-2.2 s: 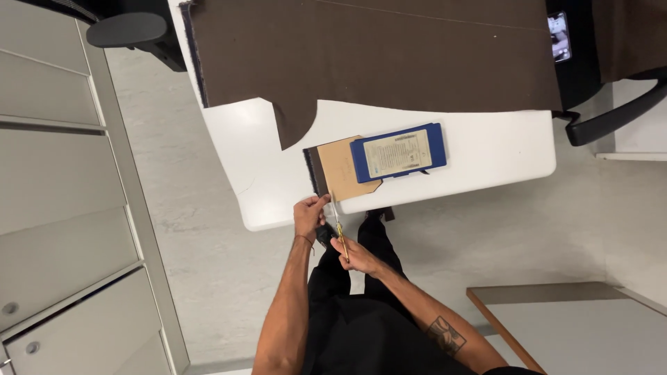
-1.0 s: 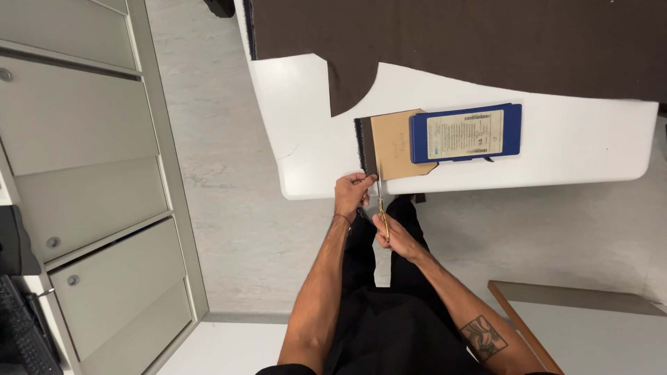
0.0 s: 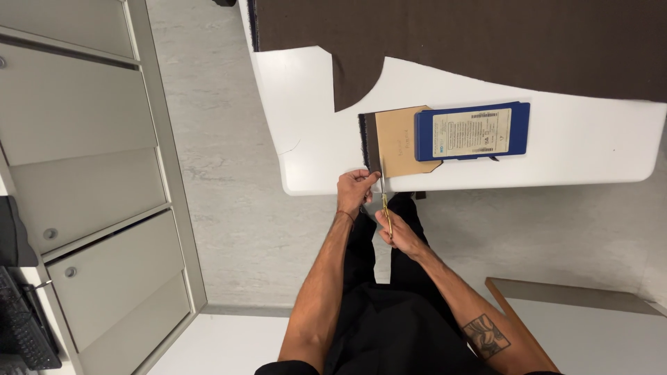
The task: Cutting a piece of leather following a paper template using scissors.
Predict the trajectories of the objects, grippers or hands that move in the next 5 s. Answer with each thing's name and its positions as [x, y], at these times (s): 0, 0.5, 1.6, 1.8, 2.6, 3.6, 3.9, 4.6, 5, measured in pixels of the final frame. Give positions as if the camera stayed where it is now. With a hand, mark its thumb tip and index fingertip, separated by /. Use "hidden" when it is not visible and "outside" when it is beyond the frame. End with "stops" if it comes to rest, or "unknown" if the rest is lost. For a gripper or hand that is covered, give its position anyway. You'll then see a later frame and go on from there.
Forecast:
gold-handled scissors: [385, 199] [385, 197] [387, 194] [387, 190] [386, 184] [385, 175] [385, 173] [386, 169] [385, 166]
right hand: [379, 213]/[381, 224] [380, 211]/[386, 224] [379, 209]/[382, 221] [382, 204]/[380, 215] [380, 197]/[374, 209] [379, 185]/[375, 203] [379, 181]/[375, 201] [381, 176]/[376, 194] [378, 174]/[375, 190]

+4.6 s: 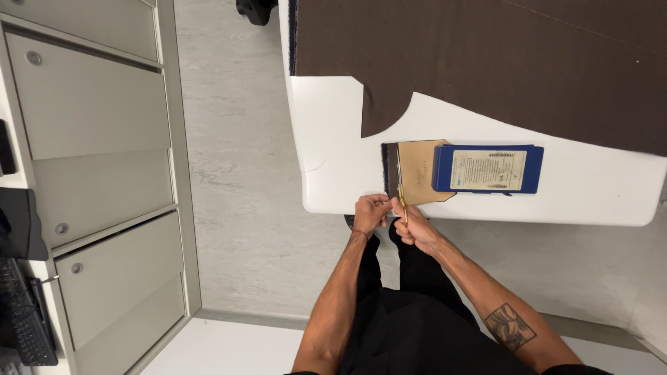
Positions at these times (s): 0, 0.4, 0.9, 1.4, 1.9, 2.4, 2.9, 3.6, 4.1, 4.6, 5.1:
gold-handled scissors: [401, 192] [401, 188] [400, 182] [400, 176] [399, 176] [391, 191] [372, 246] [543, 306] [593, 258] [549, 189] [540, 180]
narrow dark leather strip: [390, 170] [389, 171] [389, 169] [389, 169] [388, 171] [363, 183] [299, 201] [432, 221] [431, 215] [430, 218] [429, 221]
tiny dark leather scrap: [508, 195] [508, 195] [508, 195] [508, 195] [508, 195] [508, 195] [508, 195] [508, 195] [508, 195] [492, 209] hidden
left hand: [394, 200]/[390, 203] [394, 202]/[392, 205] [395, 201]/[393, 204] [396, 201]/[392, 205] [396, 202]/[391, 208] [368, 203]/[366, 210] [313, 220]/[309, 220] [442, 258]/[444, 245] [448, 252]/[445, 241] [470, 219]/[479, 199] [453, 265]/[454, 257]
right hand: [397, 199]/[389, 215] [394, 196]/[388, 211] [393, 193]/[391, 208] [394, 186]/[397, 204] [394, 185]/[395, 202] [388, 200]/[390, 214] [372, 256]/[379, 266] [512, 312]/[509, 305] [568, 273]/[575, 269] [533, 207]/[544, 198] [533, 198]/[545, 187]

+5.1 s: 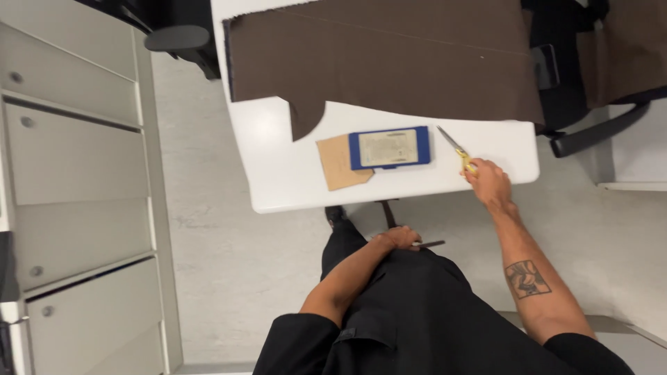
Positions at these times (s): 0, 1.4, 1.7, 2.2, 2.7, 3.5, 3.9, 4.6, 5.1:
blue case with label: [390, 148] [405, 148] [427, 135] stops
small paper template with matching leather piece: [340, 162] [320, 159] [335, 164] [441, 157] [611, 53] [560, 58] stops
left hand: [416, 250]/[417, 244] [310, 164]/[303, 166] [323, 162]/[309, 164] [416, 145]/[413, 147] [409, 165]/[404, 158] [352, 229]/[346, 225] [327, 196]/[324, 192] [334, 113]/[334, 88] [329, 112]/[322, 90]
right hand: [463, 172]/[472, 162] [367, 155]/[385, 117] [343, 159]/[349, 135] [453, 151]/[449, 140] [623, 52]/[622, 48] [568, 105]/[570, 114] [548, 76]/[552, 73] [454, 127]/[466, 119] [439, 97]/[448, 89]

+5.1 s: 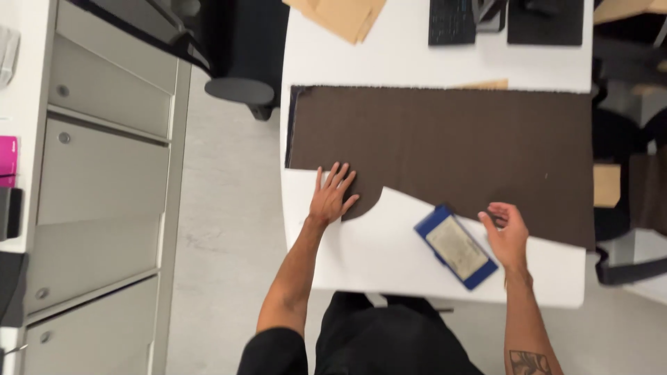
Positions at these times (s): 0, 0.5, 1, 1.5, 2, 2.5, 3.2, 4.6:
small paper template with folded flap: [332, 13] [332, 13] [345, 4] [421, 54] stops
long paper trouser pattern: [336, 16] [336, 16] [336, 16] [336, 16] outside outside [411, 150] [497, 173]
left hand: [358, 198]/[353, 173] [360, 179]/[345, 160] [360, 181]/[348, 162] [358, 184]/[346, 165] [357, 187]/[344, 167] [355, 185]/[341, 165] [364, 172]/[370, 169] [392, 199]/[378, 185]
right hand: [481, 212]/[491, 203] [389, 72]/[395, 59] [360, 34]/[374, 15] [374, 42]/[386, 6] [355, 34]/[342, 11] [445, 37]/[453, 1] [446, 177]/[463, 157] [556, 203]/[586, 188]

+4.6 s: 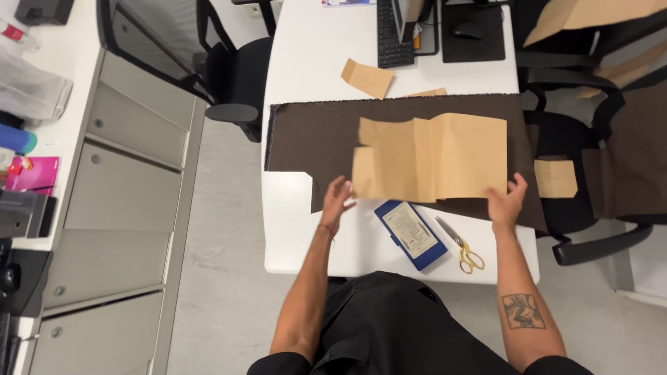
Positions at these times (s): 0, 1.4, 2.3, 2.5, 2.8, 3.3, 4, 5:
long paper trouser pattern: [432, 158] [501, 124] [503, 138] [476, 122] [444, 113] [440, 125] [447, 125] [453, 126]
left hand: [349, 184]/[343, 177] [395, 175]/[385, 155] [315, 129]/[312, 123] [288, 125]/[281, 119] [278, 124]/[272, 120] [278, 128]/[273, 124] [278, 131]/[274, 121] [272, 121]/[274, 125]
right hand: [489, 187]/[514, 174] [564, 144]/[581, 134] [644, 184]/[657, 172] [608, 172]/[615, 162] [572, 172]/[580, 166] [570, 203]/[577, 197] [575, 204]/[594, 207] outside

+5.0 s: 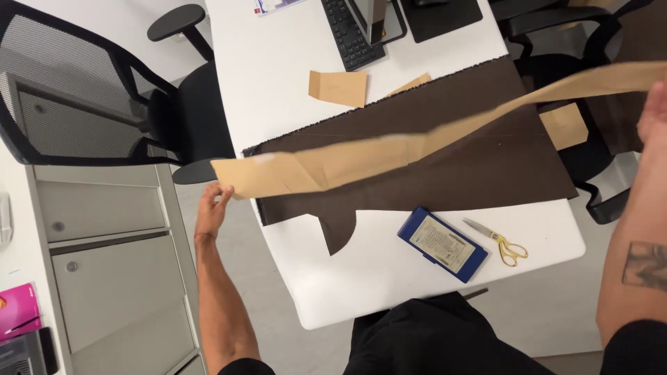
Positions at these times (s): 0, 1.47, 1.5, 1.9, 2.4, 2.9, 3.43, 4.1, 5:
long paper trouser pattern: [432, 141] [400, 143] [401, 143] [402, 144] stops
left hand: [231, 187]/[234, 189] [264, 187]/[253, 191] [265, 187]/[253, 191] [265, 189]/[253, 192] [267, 196]/[253, 192] [273, 196]/[262, 191] [272, 192]/[253, 187] [274, 273]/[265, 274] [291, 310]/[285, 310]
right hand: outside [480, 156]/[463, 135] [481, 156]/[464, 134] [477, 184]/[454, 144] [425, 222]/[428, 195] [428, 244]/[434, 219] [450, 263]/[466, 240] [486, 257]/[503, 241] [495, 227]/[501, 225]

